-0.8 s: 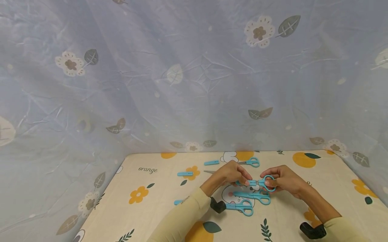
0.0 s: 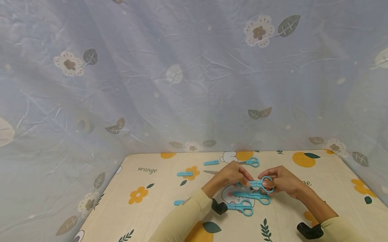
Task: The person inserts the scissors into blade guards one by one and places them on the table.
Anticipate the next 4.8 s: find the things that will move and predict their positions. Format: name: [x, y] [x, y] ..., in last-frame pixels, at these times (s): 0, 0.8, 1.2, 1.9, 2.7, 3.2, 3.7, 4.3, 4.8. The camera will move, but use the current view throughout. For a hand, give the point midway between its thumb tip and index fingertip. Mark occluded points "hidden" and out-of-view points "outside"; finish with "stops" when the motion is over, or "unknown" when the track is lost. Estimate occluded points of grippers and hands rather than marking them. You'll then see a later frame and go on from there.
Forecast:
blue-handled scissors: [261, 184] [264, 182] [268, 181] [273, 182] [274, 182] [273, 184] stops
blue blade guard: [253, 184] [255, 182] [258, 181] [263, 181] [263, 182] [259, 183] [254, 183] stops
left hand: [249, 182] [252, 180] [254, 179] [258, 179] [257, 180] [258, 178] [254, 174] [237, 169] [225, 167]
right hand: [259, 180] [261, 178] [265, 176] [271, 177] [274, 176] [275, 175] [271, 172] [259, 169] [246, 169]

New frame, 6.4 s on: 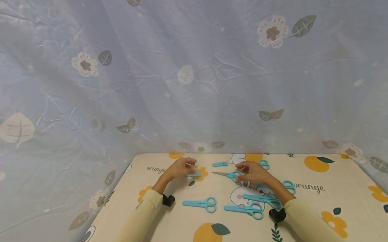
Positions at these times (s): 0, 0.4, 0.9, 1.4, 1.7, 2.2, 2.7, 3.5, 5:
small blue-handled scissors: [229, 175] [229, 175] [230, 175] [232, 177] [235, 178] [242, 181] [248, 184] [255, 190] [250, 190]
small blue blade guard: [194, 175] [195, 175] [196, 175] [197, 177] [197, 177] [197, 177] [199, 176] [207, 182] [211, 185]
left hand: [196, 166] [195, 172] [194, 176] [195, 178] [195, 178] [196, 176] [195, 176] [203, 182] [207, 184]
right hand: [235, 173] [232, 174] [231, 178] [233, 178] [236, 177] [240, 175] [247, 179] [251, 183] [248, 184]

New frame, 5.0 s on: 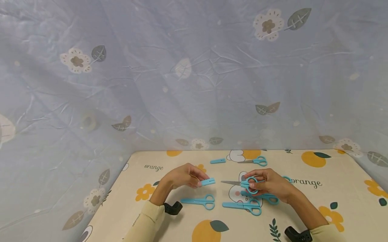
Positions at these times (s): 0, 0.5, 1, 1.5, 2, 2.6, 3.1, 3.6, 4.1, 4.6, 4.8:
small blue-handled scissors: [243, 184] [241, 185] [241, 185] [241, 186] [239, 189] [237, 189] stops
small blue blade guard: [207, 182] [210, 185] [211, 185] [212, 187] [215, 188] [217, 188] [218, 189] [220, 189] [222, 190] stops
left hand: [204, 182] [205, 185] [206, 186] [208, 187] [211, 188] [212, 187] [214, 188] [215, 187] [217, 188] stops
right hand: [245, 180] [245, 182] [244, 182] [244, 182] [241, 185] [239, 185] [238, 186] stops

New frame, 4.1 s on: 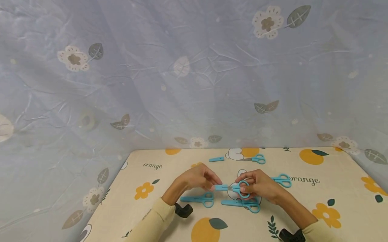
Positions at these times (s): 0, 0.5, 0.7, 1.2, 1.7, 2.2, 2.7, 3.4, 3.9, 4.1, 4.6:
small blue-handled scissors: [235, 188] [234, 189] [234, 189] [233, 188] [232, 188] [231, 187] [229, 187] [224, 184] [220, 182] [219, 183] [217, 184]
small blue blade guard: [221, 188] [222, 189] [222, 189] [223, 188] [223, 188] [222, 187] [221, 187] [217, 184] [212, 181] [212, 182] [208, 184]
left hand: [216, 186] [218, 187] [218, 187] [219, 187] [219, 187] [219, 186] [218, 186] [214, 183] [209, 180] [207, 181] [203, 183]
right hand: [236, 184] [235, 185] [234, 185] [234, 184] [232, 184] [231, 183] [229, 184] [223, 180] stops

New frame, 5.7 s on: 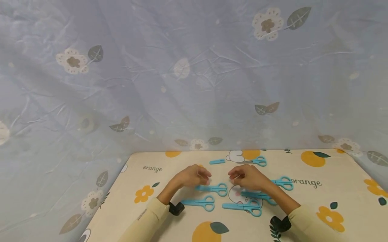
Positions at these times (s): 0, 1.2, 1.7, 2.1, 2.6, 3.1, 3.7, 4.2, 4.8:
small blue-handled scissors: [254, 161] [254, 161] [254, 161] [255, 161] [256, 163] [258, 167] [260, 168] [260, 172] [259, 179]
small blue blade guard: [217, 161] [217, 161] [217, 161] [221, 162] [220, 163] [221, 166] [219, 169] [218, 171] [217, 175]
left hand: [209, 180] [217, 161] [218, 159] [219, 159] [218, 164] [217, 167] [214, 168] [214, 171] [212, 175]
right hand: [229, 179] [251, 163] [253, 159] [253, 158] [255, 162] [258, 169] [261, 168] [262, 170] [260, 175]

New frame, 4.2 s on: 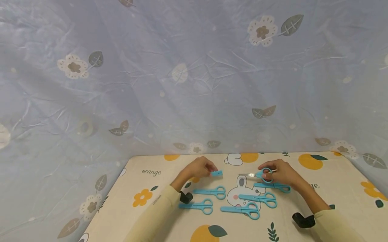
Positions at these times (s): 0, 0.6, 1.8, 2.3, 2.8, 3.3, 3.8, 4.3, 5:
small blue-handled scissors: [258, 175] [257, 181] [253, 191] [251, 192] [250, 189] [249, 188] [248, 190] [246, 193] [242, 194]
small blue blade guard: [216, 173] [216, 178] [217, 187] [218, 189] [218, 188] [220, 188] [223, 190] [225, 192] [226, 194]
left hand: [213, 174] [210, 178] [213, 188] [213, 189] [214, 189] [215, 189] [218, 190] [220, 192] [221, 193]
right hand: [260, 173] [258, 177] [254, 186] [251, 187] [251, 184] [250, 184] [249, 185] [246, 188] [242, 189]

